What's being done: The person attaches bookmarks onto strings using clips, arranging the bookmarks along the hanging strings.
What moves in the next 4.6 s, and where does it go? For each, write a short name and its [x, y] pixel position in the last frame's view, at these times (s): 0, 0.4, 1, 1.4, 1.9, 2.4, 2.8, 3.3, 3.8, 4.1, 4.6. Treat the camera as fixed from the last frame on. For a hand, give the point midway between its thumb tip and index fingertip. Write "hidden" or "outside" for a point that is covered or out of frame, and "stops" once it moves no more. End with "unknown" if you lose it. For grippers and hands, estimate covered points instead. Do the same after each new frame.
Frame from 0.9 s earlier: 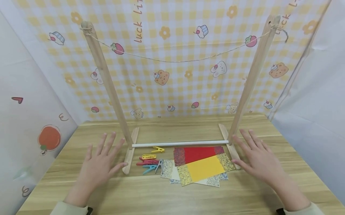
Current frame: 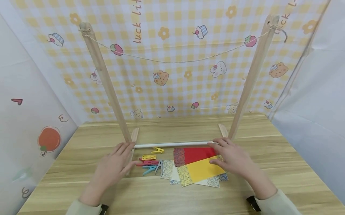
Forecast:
left hand: [134, 153] [138, 152] [144, 152] [145, 153] [145, 157] [144, 159] [143, 159] [142, 156] [145, 153] stops
right hand: [208, 155] [200, 160] [191, 170] [193, 172] [197, 173] [199, 174] [200, 175] [200, 173] [199, 170] stops

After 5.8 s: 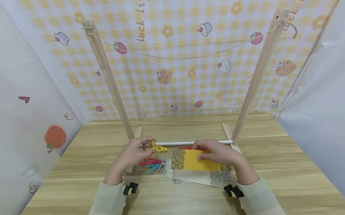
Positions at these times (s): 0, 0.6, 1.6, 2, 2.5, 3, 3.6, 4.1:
yellow bookmark with patterned ends: [199, 160] [202, 156] [208, 147] [211, 141] [219, 129] [226, 123] [234, 108] [241, 101]
yellow plastic clip: [155, 146] [157, 145] [162, 146] [167, 146] [173, 136] [180, 117] [185, 94] [199, 68]
left hand: [154, 148] [156, 148] [161, 149] [165, 148] [172, 137] [177, 118] [184, 93] [199, 67]
right hand: [194, 159] [195, 154] [204, 144] [210, 137] [221, 127] [228, 120] [238, 103] [246, 95]

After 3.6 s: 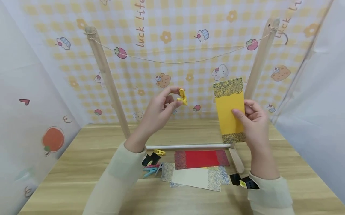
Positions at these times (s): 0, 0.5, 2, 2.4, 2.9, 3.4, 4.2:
yellow bookmark with patterned ends: [230, 110] [237, 104] [247, 89] [247, 88] stops
yellow plastic clip: [183, 97] [196, 72] [246, 33] [249, 32] [253, 35] [256, 41] [258, 46]
left hand: [181, 96] [196, 71] [248, 29] [252, 28] [255, 30] [259, 35] [261, 41]
right hand: [234, 106] [241, 99] [251, 83] [252, 82] [249, 81] stops

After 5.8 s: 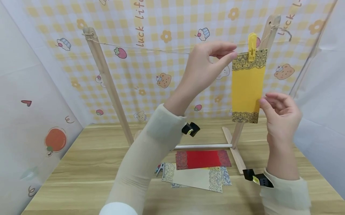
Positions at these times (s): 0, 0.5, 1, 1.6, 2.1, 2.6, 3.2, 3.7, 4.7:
left hand: [236, 51] [216, 72] [181, 98] [150, 124] [145, 141] [145, 153] [148, 161] [147, 164] [148, 160]
right hand: [263, 96] [265, 104] [249, 114] [209, 135] [203, 147] [208, 155] [209, 161] [211, 167] [211, 166]

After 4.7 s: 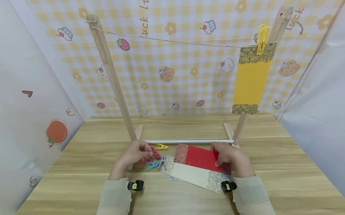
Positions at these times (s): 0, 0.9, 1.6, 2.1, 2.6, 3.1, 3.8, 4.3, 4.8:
red bookmark with patterned ends: [202, 158] [200, 158] [200, 158] [198, 157] [198, 153] [196, 148] [199, 139] [200, 128] [204, 116]
red plastic clip: [155, 153] [156, 152] [157, 149] [157, 147] [158, 144] [157, 141] [164, 136] [165, 127] [165, 117]
left hand: [149, 154] [152, 147] [153, 148] [154, 147] [155, 145] [155, 142] [161, 136] [163, 128] [163, 118]
right hand: [213, 162] [210, 156] [209, 154] [207, 153] [207, 149] [207, 146] [212, 139] [214, 133] [218, 125]

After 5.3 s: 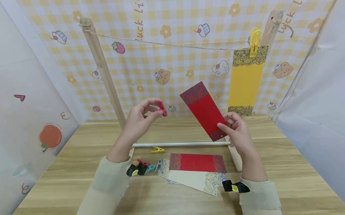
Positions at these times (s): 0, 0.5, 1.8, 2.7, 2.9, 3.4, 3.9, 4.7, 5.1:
red bookmark with patterned ends: [205, 111] [215, 103] [224, 93] stops
red plastic clip: [162, 108] [168, 96] [185, 62] [198, 42] [201, 40] [211, 40] [220, 46] [225, 51] [225, 52]
left hand: [160, 107] [166, 93] [186, 59] [199, 39] [202, 35] [213, 34] [223, 39] [228, 44] [228, 46]
right hand: [218, 122] [226, 116] [229, 108] [226, 106] stops

